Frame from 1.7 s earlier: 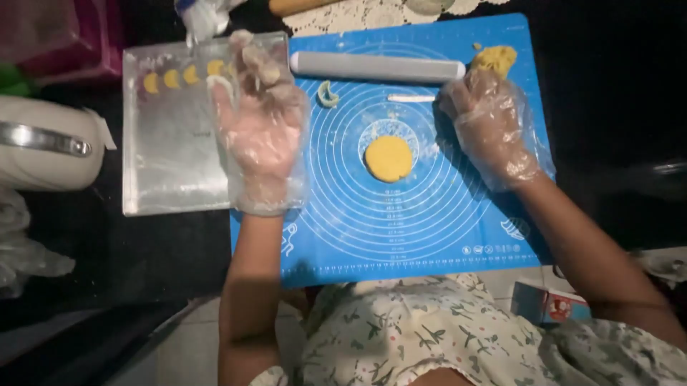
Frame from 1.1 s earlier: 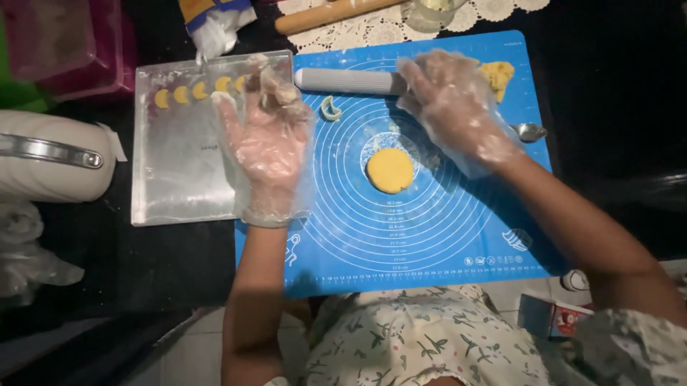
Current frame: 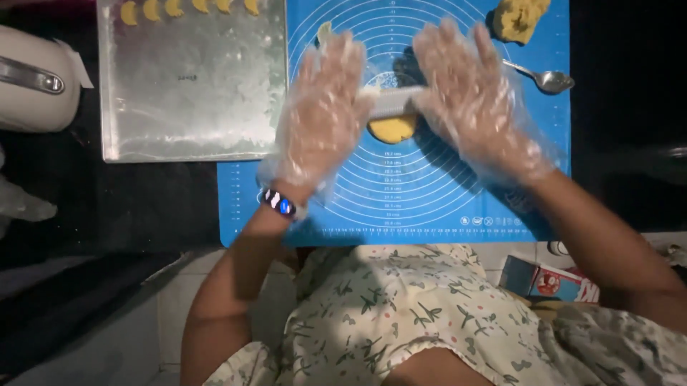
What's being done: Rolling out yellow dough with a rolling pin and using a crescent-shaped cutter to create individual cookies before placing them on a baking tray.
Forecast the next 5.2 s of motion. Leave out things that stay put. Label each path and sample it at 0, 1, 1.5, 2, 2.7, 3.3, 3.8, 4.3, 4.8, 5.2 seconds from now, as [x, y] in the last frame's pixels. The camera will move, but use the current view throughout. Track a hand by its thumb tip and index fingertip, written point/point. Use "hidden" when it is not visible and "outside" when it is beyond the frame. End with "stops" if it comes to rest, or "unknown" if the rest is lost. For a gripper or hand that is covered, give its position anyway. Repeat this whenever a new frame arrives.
grey rolling pin: [391, 102] [387, 90] [392, 105] [395, 119] [400, 139] [397, 112] [394, 90] [394, 89] [397, 111] [398, 122]
left hand: [372, 92]/[358, 39] [363, 72]/[344, 16] [368, 110]/[355, 63] [373, 146]/[361, 97] [382, 194]/[365, 148] [377, 127]/[354, 75] [363, 73]/[347, 21] [364, 71]/[348, 20] [367, 124]/[354, 76] [367, 158]/[359, 109]
right hand: [415, 86]/[421, 37] [413, 71]/[425, 10] [412, 123]/[422, 69] [422, 148]/[432, 93] [435, 185]/[441, 134] [425, 132]/[433, 77] [427, 80]/[435, 24] [424, 78]/[427, 20] [429, 130]/[436, 72] [434, 154]/[441, 100]

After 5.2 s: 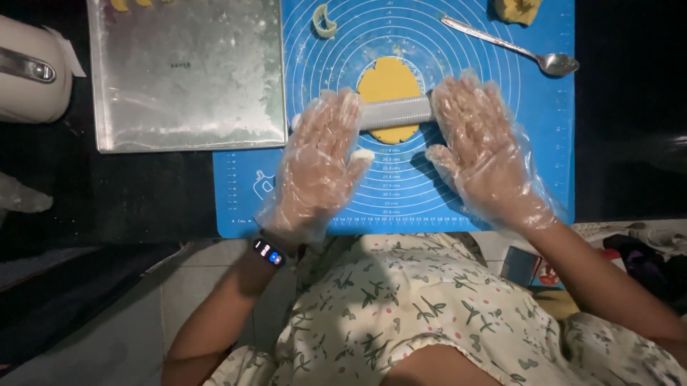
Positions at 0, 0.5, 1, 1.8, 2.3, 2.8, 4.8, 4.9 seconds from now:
grey rolling pin: [395, 113] [395, 124] [395, 129] [395, 142] [397, 123] [396, 117] outside outside
left hand: [363, 150]/[355, 100] [367, 143]/[352, 90] [373, 83]/[352, 31] [375, 105]/[354, 52] [370, 70]/[355, 17] [377, 105]/[359, 47] [313, 15]/outside [326, 30]/outside
right hand: [432, 146]/[439, 89] [451, 132]/[460, 71] [412, 92]/[419, 27] [413, 114]/[425, 50] [411, 82]/[421, 15] [417, 101]/[423, 35] outside outside

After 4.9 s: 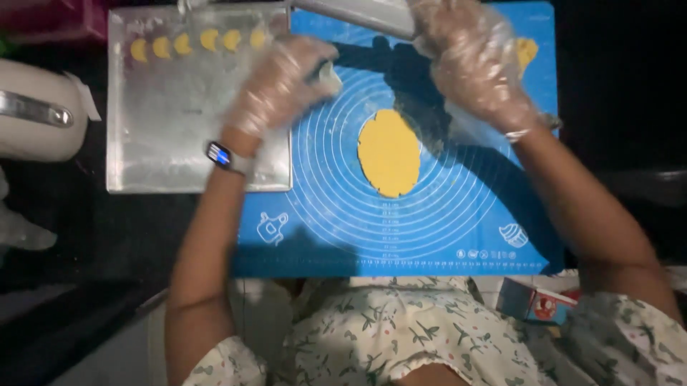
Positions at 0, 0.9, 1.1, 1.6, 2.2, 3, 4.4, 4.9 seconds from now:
grey rolling pin: [381, 14] [379, 36] stops
white crescent cookie cutter: [330, 78] [352, 95] [365, 109] [391, 101] [387, 96] [397, 96] [400, 107] [396, 112]
left hand: [333, 79]/[334, 51] [376, 119]/[352, 49] [396, 142]/[378, 63] [364, 94]/[349, 47] [357, 86]/[362, 85] [393, 98]/[392, 104] [383, 129]/[380, 117] [384, 120]/[387, 116]
right hand: [438, 41]/[424, 23] [390, 69]/[377, 52] [383, 139]/[375, 123] [410, 113]/[407, 105] [412, 111]/[406, 109] [401, 120]/[407, 117] [409, 125]/[401, 122] [402, 123]/[396, 116]

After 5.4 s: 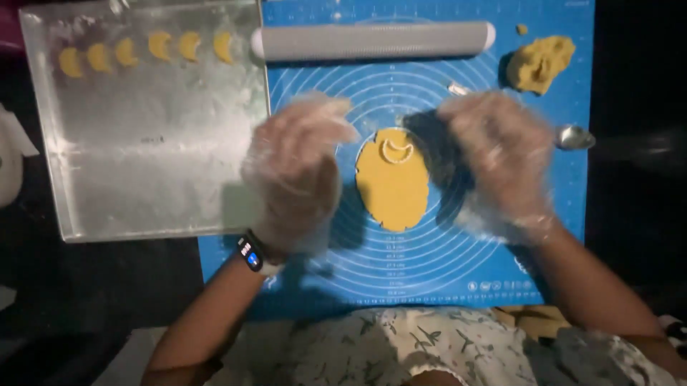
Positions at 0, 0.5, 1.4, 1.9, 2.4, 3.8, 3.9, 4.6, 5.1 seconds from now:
white crescent cookie cutter: [396, 151] [391, 154] [386, 155] [380, 157] [413, 156] [388, 194] [388, 189] [392, 201] [393, 199]
yellow crescent dough cookie: hidden hidden hidden hidden [412, 159] [387, 193] [388, 189] [382, 199] [383, 198]
left hand: [339, 150]/[343, 126] [318, 147]/[307, 109] [327, 137]/[299, 123] [320, 137]/[329, 113] [344, 145]/[311, 116] [374, 189]/[400, 174] [374, 195]/[398, 169] [376, 217]/[393, 169] [388, 218]/[396, 166]
right hand: [433, 126]/[441, 130] [388, 163]/[395, 152] [384, 162]/[384, 154] [390, 158]/[394, 156] [430, 160]/[430, 159] [433, 198]/[441, 188] [416, 205]/[427, 194] [412, 204]/[412, 198] [417, 203]/[417, 203]

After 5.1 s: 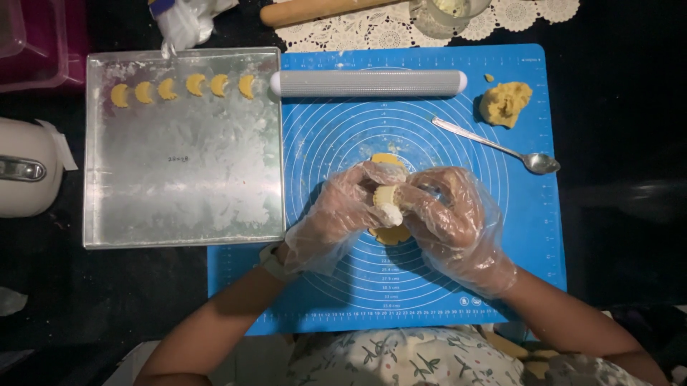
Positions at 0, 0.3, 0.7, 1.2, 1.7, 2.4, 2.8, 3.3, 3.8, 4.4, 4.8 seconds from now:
white crescent cookie cutter: [386, 198] [386, 199] [385, 198] [386, 198] [388, 198] [390, 201] [391, 201] [391, 203] [389, 200] [392, 199] [400, 172]
yellow crescent dough cookie: [378, 198] [378, 199] [377, 198] [378, 198] [378, 199] [381, 201] [381, 201] [381, 203] [380, 200] [378, 197] [391, 173]
left hand: [383, 225]/[389, 178] [385, 226]/[391, 182] [382, 227]/[394, 180] [388, 225]/[396, 178] [403, 222]/[393, 183] [399, 220]/[395, 184] [403, 224]/[396, 191] [402, 223]/[396, 189] [401, 225]/[397, 187] [390, 220]/[396, 185] [358, 189]/[377, 170]
right hand: [405, 195]/[403, 187] [408, 201]/[404, 200] [409, 196]/[392, 196] [410, 193]/[391, 187] [409, 190]/[398, 185] [412, 199]/[403, 191] [407, 199]/[402, 188] [407, 205]/[401, 195] [414, 207]/[402, 202] [412, 204]/[402, 194] [412, 162]/[408, 163]

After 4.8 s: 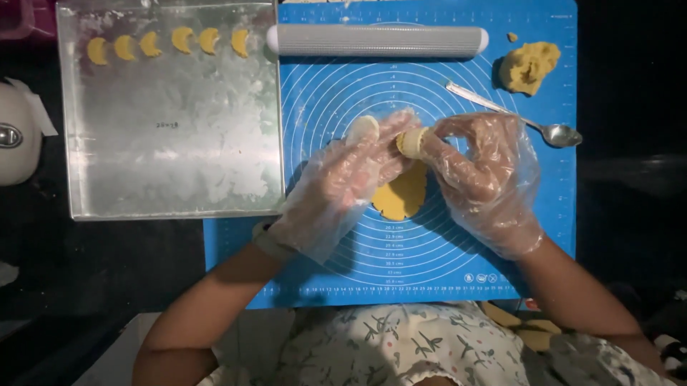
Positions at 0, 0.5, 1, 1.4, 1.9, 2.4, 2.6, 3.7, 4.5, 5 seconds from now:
white crescent cookie cutter: [414, 143] [413, 156] [418, 158] [443, 154] [476, 124] [480, 127] [490, 130] [483, 123] [476, 129] [481, 122]
yellow crescent dough cookie: [401, 143] [404, 148] [404, 147] [400, 144] [390, 152] [372, 157] [241, 129] hidden [94, 107] [92, 86]
left hand: [364, 160]/[386, 140] [388, 152]/[413, 128] [379, 156]/[404, 131] [378, 147]/[405, 123] [386, 139]/[391, 115] [367, 138]/[378, 127] [240, 121]/[239, 107] [92, 77]/[101, 86] [99, 107]/[80, 89] [94, 67]/[84, 78]
right hand: [428, 131]/[424, 132] [429, 142]/[413, 150] [439, 157]/[426, 161] [457, 162]/[457, 153] [473, 123]/[495, 123] [477, 126]/[499, 123] [482, 132]/[512, 120] [481, 123]/[501, 118] [467, 139]/[491, 117] [478, 122]/[496, 127]

